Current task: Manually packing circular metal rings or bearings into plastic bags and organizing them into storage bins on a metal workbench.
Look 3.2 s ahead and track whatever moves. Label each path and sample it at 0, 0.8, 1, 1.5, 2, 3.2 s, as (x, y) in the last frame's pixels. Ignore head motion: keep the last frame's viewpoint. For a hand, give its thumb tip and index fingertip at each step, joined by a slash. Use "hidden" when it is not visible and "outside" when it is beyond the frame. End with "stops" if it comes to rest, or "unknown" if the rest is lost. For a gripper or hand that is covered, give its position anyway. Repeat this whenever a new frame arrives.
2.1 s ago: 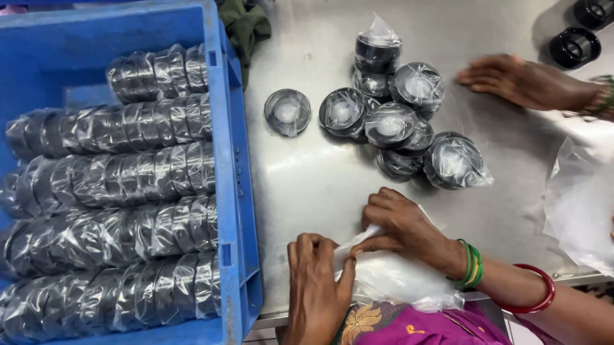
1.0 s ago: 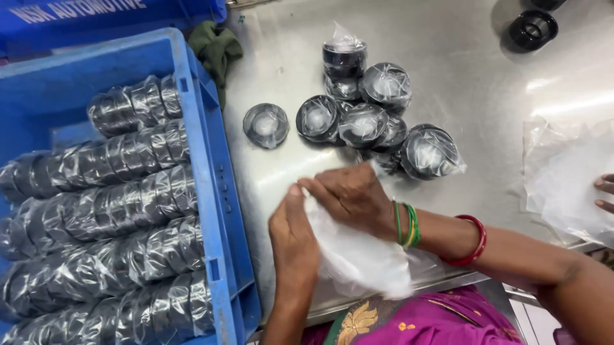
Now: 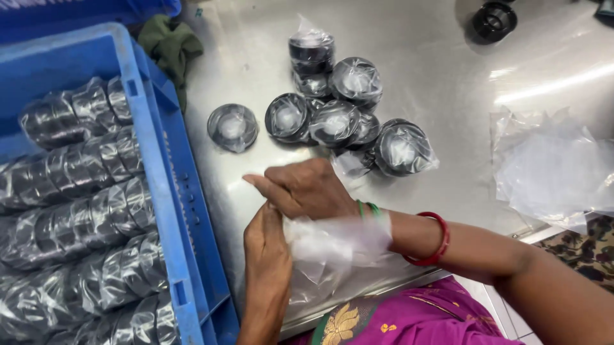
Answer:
pile of clear plastic bags: (326, 249) (302, 252) (311, 234) (328, 221) (305, 238) (307, 223)
stack of wide bagged rings: (402, 148) (402, 148) (402, 148) (413, 128) (343, 98) (329, 82)
stack of bagged black rings: (356, 81) (356, 81) (356, 81) (356, 81) (321, 47) (315, 34)
stack of bagged black rings: (336, 124) (336, 124) (336, 124) (336, 124) (280, 82) (272, 62)
short stack of bagged rings: (288, 118) (288, 118) (288, 118) (288, 118) (233, 94) (224, 76)
tall stack of bagged rings: (311, 59) (311, 59) (311, 59) (311, 59) (270, 32) (270, 10)
bagged black ring: (355, 161) (355, 161) (355, 161) (355, 161) (298, 123) (290, 102)
bagged black ring: (232, 127) (232, 127) (232, 127) (232, 127) (201, 140) (218, 123)
left hand: (269, 202)/(295, 212) (327, 261)/(310, 238) (326, 253)/(312, 233) (367, 262)/(353, 247) (353, 260)/(342, 239) (391, 232)/(362, 211)
right hand: (246, 203)/(278, 211) (311, 192)/(288, 168) (406, 171)/(395, 117) (392, 160)/(387, 97) (319, 138)/(315, 65) (339, 185)/(348, 203)

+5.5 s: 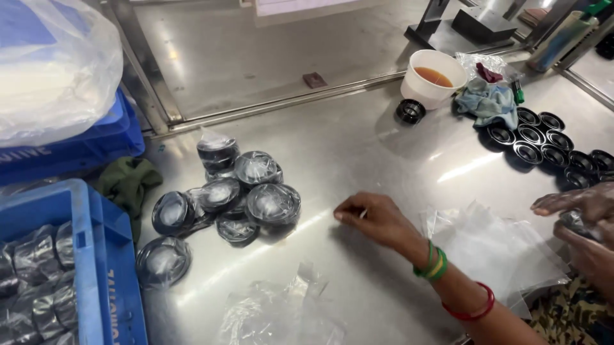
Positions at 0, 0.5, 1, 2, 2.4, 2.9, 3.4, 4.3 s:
pile of clear plastic bags: (283, 314) (283, 314) (283, 314) outside outside stops
black metal ring: (410, 112) (404, 110) (384, 185) (346, 308) (354, 308) outside outside outside
right hand: (341, 210)/(342, 206) (380, 123)/(409, 108) (361, 198)/(381, 171) (335, 329)/(345, 296) (347, 338)/(353, 289) outside/(315, 325) outside/(326, 331) outside/(286, 341)

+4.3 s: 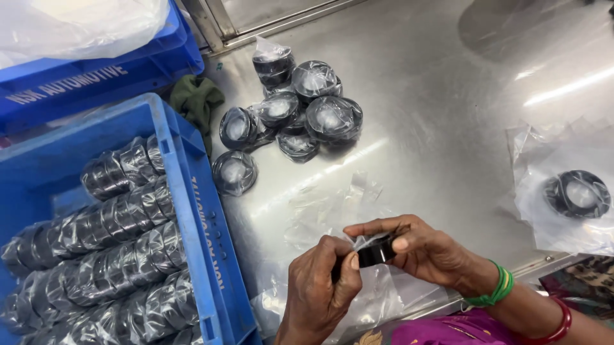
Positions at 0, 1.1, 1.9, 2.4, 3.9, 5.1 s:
black metal ring: (369, 252) (347, 245) (442, 142) (448, 155) (447, 145) (447, 145)
single clear plastic bag: (366, 261) (368, 254) (442, 142) (446, 155) (445, 145) (445, 145)
stack of wide bagged rings: (333, 120) (333, 120) (333, 120) (345, 114) (349, 126) (370, 128)
stack of bagged black rings: (315, 80) (315, 80) (315, 80) (319, 74) (375, 92) (392, 119)
left hand: (358, 251)/(350, 260) (342, 259)/(328, 252) (339, 202)/(316, 176) (364, 134)/(345, 89) (372, 154)/(375, 126) (380, 163)/(351, 108)
right hand: (400, 238)/(352, 231) (371, 253)/(361, 259) (435, 124)/(436, 138) (439, 133)/(444, 132) (367, 109)/(355, 93) (398, 157)/(368, 105)

